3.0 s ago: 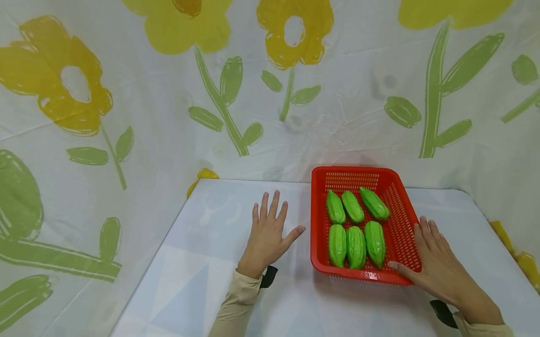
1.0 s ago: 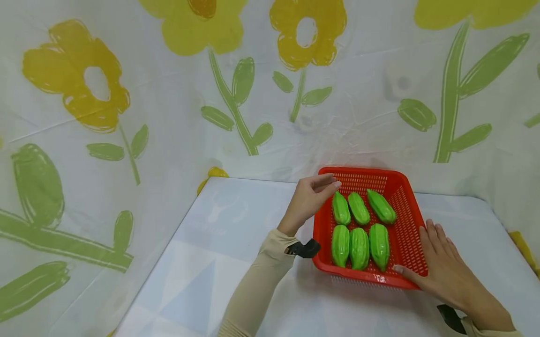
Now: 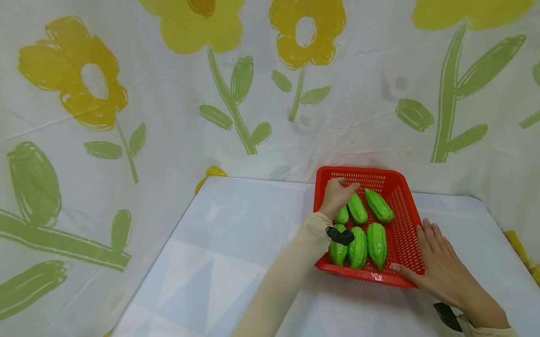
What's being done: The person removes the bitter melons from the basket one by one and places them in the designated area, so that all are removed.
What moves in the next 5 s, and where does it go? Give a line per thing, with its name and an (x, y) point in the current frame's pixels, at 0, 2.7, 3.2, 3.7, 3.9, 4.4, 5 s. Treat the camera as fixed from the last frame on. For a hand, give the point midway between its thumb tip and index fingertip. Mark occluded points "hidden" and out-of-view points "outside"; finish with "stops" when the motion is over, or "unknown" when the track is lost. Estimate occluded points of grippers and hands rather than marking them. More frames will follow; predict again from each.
green bitter melon: (343, 213) (345, 207) (344, 201) (346, 199) (345, 197) (341, 195) (332, 191)
left hand: (352, 181) (344, 210) (345, 205) (351, 203) (349, 198) (342, 192) (329, 188)

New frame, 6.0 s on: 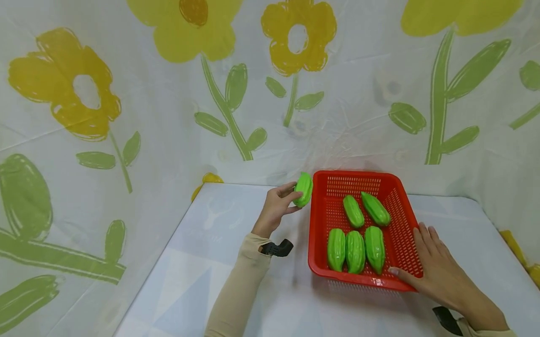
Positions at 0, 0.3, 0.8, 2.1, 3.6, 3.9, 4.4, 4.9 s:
green bitter melon: (303, 190) (295, 190) (284, 193) (267, 208) (264, 214) stops
left hand: (299, 188) (290, 189) (279, 192) (262, 207) (260, 213) (258, 213) (257, 208) (266, 202)

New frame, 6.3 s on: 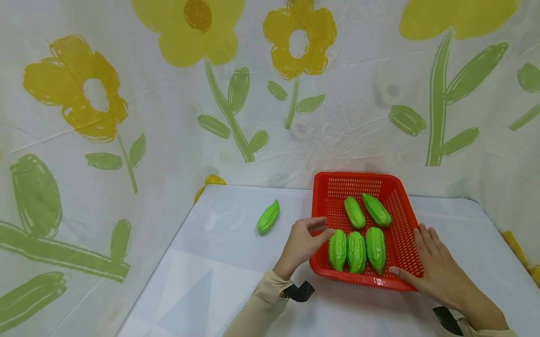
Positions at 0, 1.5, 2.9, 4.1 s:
green bitter melon: (337, 249) (340, 247) (342, 245) (340, 237)
left hand: (330, 225) (343, 244) (344, 249) (339, 228)

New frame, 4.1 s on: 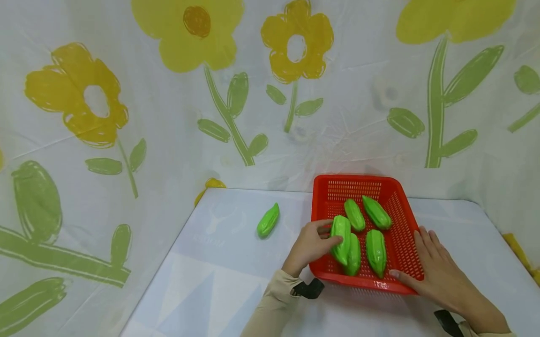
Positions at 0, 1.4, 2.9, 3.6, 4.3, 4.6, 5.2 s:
green bitter melon: (340, 240) (318, 225) (277, 209) (267, 206) (255, 205) (254, 206) (253, 212)
left hand: (339, 230) (314, 217) (271, 204) (259, 201) (248, 200) (247, 202) (245, 207)

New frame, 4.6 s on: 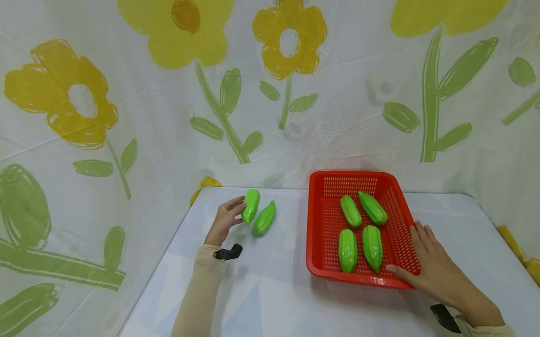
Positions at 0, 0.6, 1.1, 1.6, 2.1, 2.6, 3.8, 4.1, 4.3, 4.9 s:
green bitter melon: (250, 205) (248, 211) (250, 212) (250, 213) stops
left hand: (243, 201) (241, 206) (243, 207) (243, 209) (244, 211) (246, 211) (242, 210) (239, 208) (239, 205) (254, 198)

